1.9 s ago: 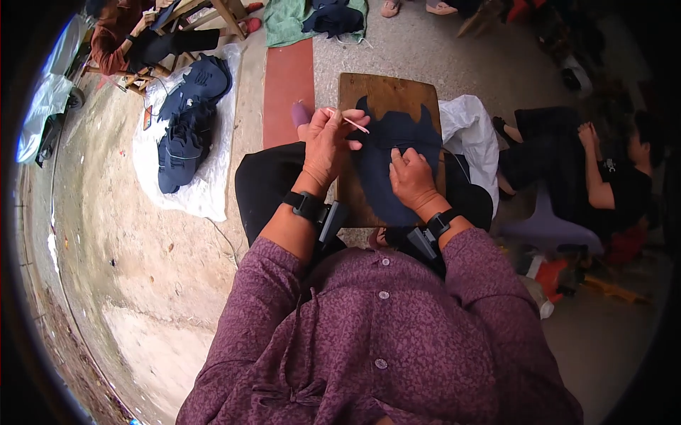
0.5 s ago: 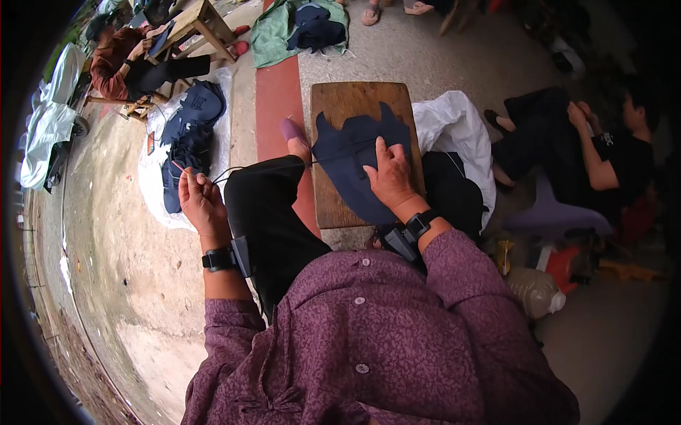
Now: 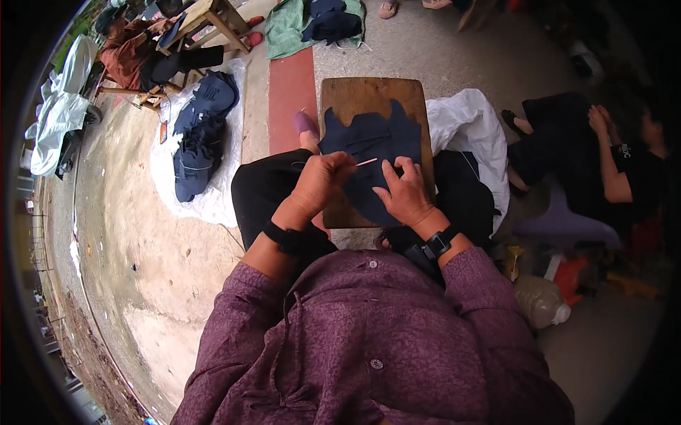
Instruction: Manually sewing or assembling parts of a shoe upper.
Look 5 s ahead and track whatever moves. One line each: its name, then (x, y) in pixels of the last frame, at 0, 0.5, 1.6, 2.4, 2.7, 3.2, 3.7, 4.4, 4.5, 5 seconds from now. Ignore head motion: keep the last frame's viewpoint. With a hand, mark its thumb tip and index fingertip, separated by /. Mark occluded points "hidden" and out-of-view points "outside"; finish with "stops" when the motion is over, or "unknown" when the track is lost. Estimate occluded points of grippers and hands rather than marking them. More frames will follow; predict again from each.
pink lacing needle: (364, 163) (375, 160) (374, 161) (401, 165) (418, 147) (398, 145) (421, 125) (506, 125) (504, 120) (511, 126)
navy fabric shoe upper: (370, 154) (373, 151) (367, 157) (371, 158) (370, 158) (364, 158) (370, 159) (372, 158) (373, 158) (383, 160)
black shoelace: (356, 146) (308, 160) (319, 165) (340, 159) (363, 156) (366, 152) (387, 152) (436, 151) (437, 150) (456, 150)
left hand: (350, 167)/(353, 164) (366, 161)/(362, 162) (382, 198)/(385, 178) (379, 199)/(384, 176) (376, 198)/(383, 176) (382, 198)/(386, 174) (382, 198)/(386, 174) (383, 194)/(387, 172) (378, 192)/(384, 170) (369, 182)/(368, 155)
right hand: (379, 190)/(385, 160) (378, 195)/(384, 169) (393, 167)/(394, 164) (416, 166)/(420, 166) (431, 153)/(434, 157) (410, 131)/(406, 139) (420, 132)/(420, 143) (508, 130)/(502, 137) (505, 127)/(500, 135) (510, 133)/(506, 141)

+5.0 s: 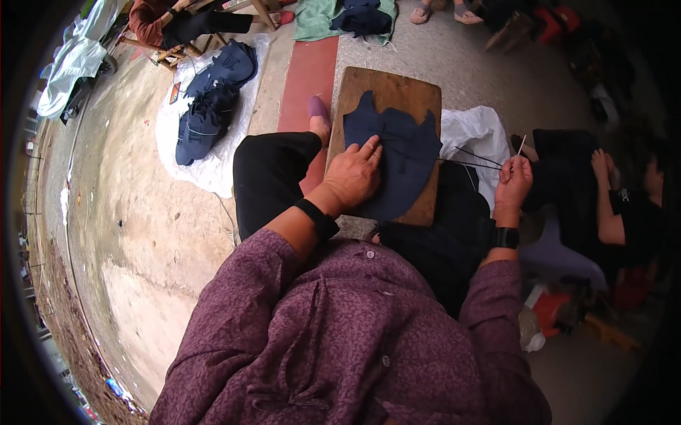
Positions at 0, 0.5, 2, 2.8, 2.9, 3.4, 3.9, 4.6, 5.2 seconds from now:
pink lacing needle: (520, 148) (420, 154) (389, 157) (355, 157) (354, 157) (342, 148) (361, 142) (373, 118) (288, 114)
black shoelace: (463, 160) (400, 154) (415, 155) (392, 147) (391, 148) (375, 151) (376, 150) (379, 149) (342, 150)
left hand: (374, 174)/(377, 148) (362, 183)/(369, 165) (370, 159)/(368, 154) (336, 156)/(340, 154) (336, 156)/(339, 154) (327, 151)/(325, 150) (357, 152)/(353, 147) (366, 132)/(370, 129) (300, 125)/(303, 123)
right hand: (518, 154)/(513, 161) (432, 160)/(436, 162) (381, 183)/(384, 162) stops

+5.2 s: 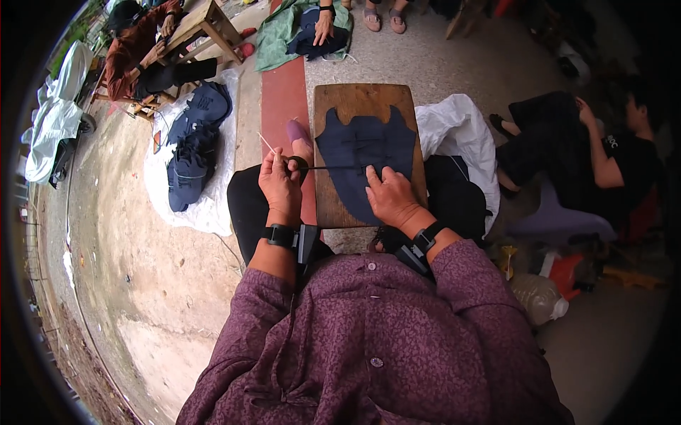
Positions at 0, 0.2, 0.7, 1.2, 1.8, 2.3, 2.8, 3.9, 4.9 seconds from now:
pink lacing needle: (267, 143) (264, 153) (257, 160) (279, 144) (369, 173) (388, 165) (405, 166) (421, 178) (396, 168)
black shoelace: (326, 168) (323, 169) (319, 167) (320, 170) (361, 154) (365, 157) (365, 156) (371, 163) (364, 155)
left hand: (281, 151)/(283, 149) (274, 156)/(277, 154) (264, 160)/(267, 161) (279, 158)/(281, 153) (348, 178)/(360, 172) (372, 182)/(370, 176) (378, 187)/(376, 183) (393, 205)/(396, 198) (373, 194)/(378, 182)
right hand: (368, 190)/(368, 167) (367, 191)/(372, 162) (367, 188)/(375, 159) (376, 185)/(385, 156) (377, 186)/(389, 170) (377, 174)/(376, 182) (401, 164)/(398, 166) (420, 168)/(417, 171) (403, 165)/(404, 165)

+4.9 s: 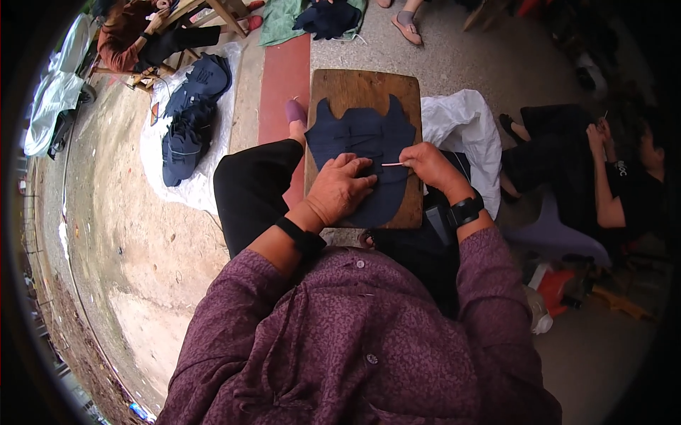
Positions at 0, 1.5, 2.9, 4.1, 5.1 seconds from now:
pink lacing needle: (395, 165) (389, 165) (360, 151) (271, 130) (334, 155)
black shoelace: (363, 148) (367, 141) (367, 164) (320, 159) (348, 142)
left hand: (367, 192)/(374, 179) (369, 166)/(370, 162) (354, 140)/(353, 143) (275, 130)/(277, 135) (321, 152)/(322, 152)
right hand: (403, 163)/(404, 163) (386, 190)/(391, 161) (380, 195)/(387, 162) (374, 173)/(388, 160) (372, 175)/(350, 161)

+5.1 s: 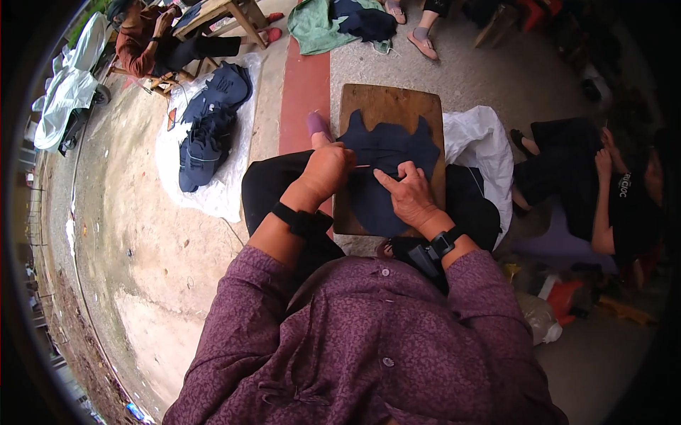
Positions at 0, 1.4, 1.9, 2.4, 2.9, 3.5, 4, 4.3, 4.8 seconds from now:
pink lacing needle: (361, 167) hidden hidden hidden (371, 170) (363, 165) (366, 147) (376, 148) (374, 154)
navy fabric shoe upper: (385, 165) (385, 180) (384, 178) (382, 178) stops
black shoelace: (375, 155) hidden hidden hidden (364, 163) (362, 162) (361, 161) (368, 160) (368, 163)
left hand: (349, 163)/(349, 164) (364, 168)/(361, 165) (365, 175)/(360, 171) (365, 177)/(358, 168) (362, 177)/(357, 169) (362, 178)/(355, 168) (369, 184)/(352, 170) stops
right hand: (396, 187)/(376, 173) (387, 165)/(388, 164) (379, 171)/(381, 168) (380, 176)/(383, 175) (389, 177)/(389, 176) (371, 150)/(373, 157) (376, 146)/(381, 154) (388, 152)/(390, 158) (384, 163)/(385, 164)

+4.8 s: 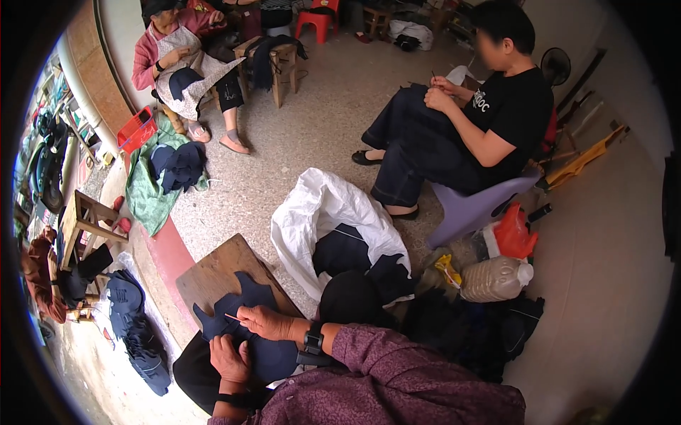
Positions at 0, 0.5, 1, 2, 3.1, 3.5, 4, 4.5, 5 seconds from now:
pink lacing needle: (233, 317) (235, 319) (236, 322) (233, 331) (239, 318) stops
right hand: (241, 322)/(244, 321) (243, 324)/(244, 322) (245, 327)/(248, 323) (245, 335)/(246, 330) (409, 152)/(411, 154) (415, 146)/(417, 152) (404, 200)/(417, 208) (435, 181)/(422, 172) (419, 175)/(407, 177)

